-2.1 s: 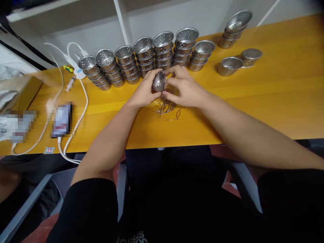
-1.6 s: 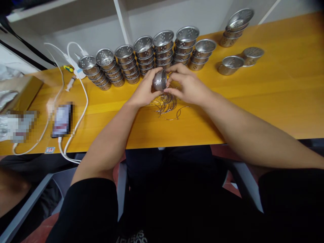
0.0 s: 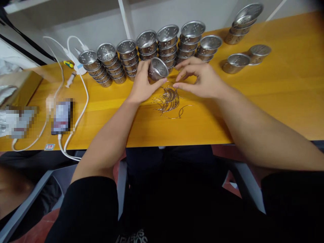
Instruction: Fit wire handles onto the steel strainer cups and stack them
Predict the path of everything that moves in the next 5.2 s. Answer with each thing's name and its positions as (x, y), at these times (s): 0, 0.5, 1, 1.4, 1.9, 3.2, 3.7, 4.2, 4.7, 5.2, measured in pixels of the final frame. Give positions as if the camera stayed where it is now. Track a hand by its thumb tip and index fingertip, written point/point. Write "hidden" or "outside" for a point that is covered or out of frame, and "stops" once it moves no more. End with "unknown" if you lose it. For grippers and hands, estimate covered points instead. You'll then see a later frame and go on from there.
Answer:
perforated steel strainer cup: (158, 70) (168, 74) (246, 9) (215, 31) (214, 37) stops
perforated steel strainer cup: (236, 63) (236, 63) (236, 63) (236, 63) (236, 63) (236, 63) (241, 35) (166, 76) (162, 78) (163, 78)
left hand: (165, 83)/(157, 58) (169, 87)/(167, 67) (166, 85)/(166, 69) (167, 85)/(166, 72) (164, 86)/(167, 73) (164, 87)/(166, 74) (165, 86)/(167, 74) (172, 89)/(170, 63) (167, 89)/(166, 67) (170, 89)/(166, 67)
right hand: (171, 88)/(173, 84) (169, 91)/(168, 80) (231, 21)/(232, 30) (201, 44)/(209, 49) (206, 52)/(202, 49) (232, 49)/(229, 36) (240, 36)/(237, 34) (157, 88)/(161, 85) (161, 95)/(160, 85) (163, 89)/(162, 84)

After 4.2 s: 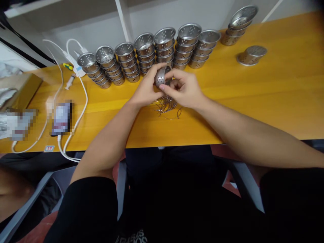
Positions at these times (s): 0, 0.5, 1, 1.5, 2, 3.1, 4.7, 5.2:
perforated steel strainer cup: (163, 77) (159, 79) (160, 79) (157, 74) (161, 73) (209, 29) (212, 30) (212, 30)
perforated steel strainer cup: (244, 17) (244, 17) (244, 17) (244, 17) (244, 17) (244, 17) hidden (263, 27)
left hand: (170, 90)/(168, 64) (166, 90)/(164, 68) (168, 90)/(164, 68) (167, 85)/(157, 69) (166, 84)/(161, 68) (165, 85)/(165, 76) (162, 88)/(164, 78) (162, 89)/(164, 80)
right hand: (155, 89)/(159, 86) (160, 96)/(159, 86) (161, 89)/(160, 85) (168, 88)/(174, 84) (167, 84)/(167, 69) (207, 44)/(212, 41) unknown

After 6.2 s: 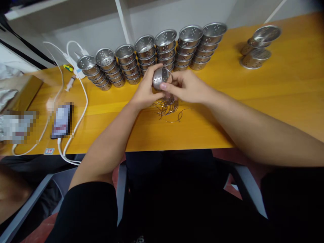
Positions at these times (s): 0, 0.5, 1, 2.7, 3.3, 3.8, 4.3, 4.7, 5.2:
perforated steel strainer cup: (256, 58) (256, 58) (256, 58) (256, 58) hidden hidden (240, 23) (167, 78) (167, 81)
perforated steel strainer cup: (161, 78) (161, 79) (162, 82) (229, 50) (220, 61) stops
left hand: (168, 94)/(163, 65) (163, 79)/(161, 79) (165, 82)/(163, 81) (164, 88)/(163, 78) (165, 89)/(164, 79) (163, 90)/(164, 79) (165, 91)/(165, 79) (171, 91)/(165, 64) (170, 95)/(167, 72)
right hand: (158, 88)/(169, 91) (169, 91)/(168, 84) (166, 93)/(168, 88) (225, 58)/(225, 55) (215, 50)/(220, 44) unknown

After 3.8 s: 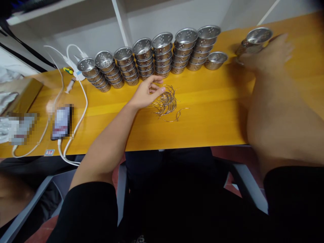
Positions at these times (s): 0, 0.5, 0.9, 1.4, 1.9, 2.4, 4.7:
perforated steel strainer cup: hidden (230, 26) (164, 79) (164, 81) (162, 82) (163, 85) (221, 50)
left hand: (162, 90)/(162, 80) (164, 91)/(163, 79) (169, 91)/(163, 65) (168, 95)/(165, 73) (166, 94)/(164, 73) (165, 96)/(166, 76) (159, 89)/(162, 77)

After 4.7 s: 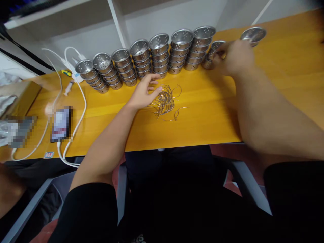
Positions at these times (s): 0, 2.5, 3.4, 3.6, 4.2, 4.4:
perforated steel strainer cup: (253, 35) (182, 55) (158, 83) (159, 83) (156, 79) (158, 79)
left hand: (157, 90)/(159, 78) (165, 94)/(160, 70) (163, 97)/(160, 74) (164, 96)/(161, 73) (158, 91)/(157, 74) (159, 91)/(159, 74)
right hand: (211, 58)/(209, 59) (176, 59)/(184, 62) (160, 99)/(155, 92) (157, 98)/(160, 94) (164, 91)/(163, 85) (162, 95)/(160, 86)

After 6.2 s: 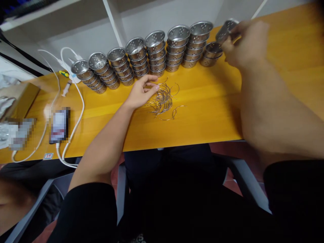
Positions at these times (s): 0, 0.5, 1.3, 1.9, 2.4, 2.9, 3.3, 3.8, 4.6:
perforated steel strainer cup: (226, 31) (215, 43) (217, 42) stops
perforated steel strainer cup: (242, 48) (242, 48) (242, 48) (242, 48) (241, 46) (224, 13) (154, 81) (153, 85) (154, 82)
left hand: (158, 90)/(157, 80) (157, 90)/(158, 81) (156, 91)/(159, 82) (155, 92)/(158, 83) (157, 93)/(159, 83) (158, 92)/(159, 83) (166, 92)/(159, 67) (162, 96)/(162, 71) (157, 94)/(156, 77)
right hand: (223, 41)/(223, 41) (215, 51)/(216, 50) (206, 57)/(209, 53) (206, 58)/(208, 50) (228, 55)/(237, 57) (231, 14)/(224, 21) (154, 90)/(155, 90) (160, 99)/(157, 95) (161, 98)/(166, 96)

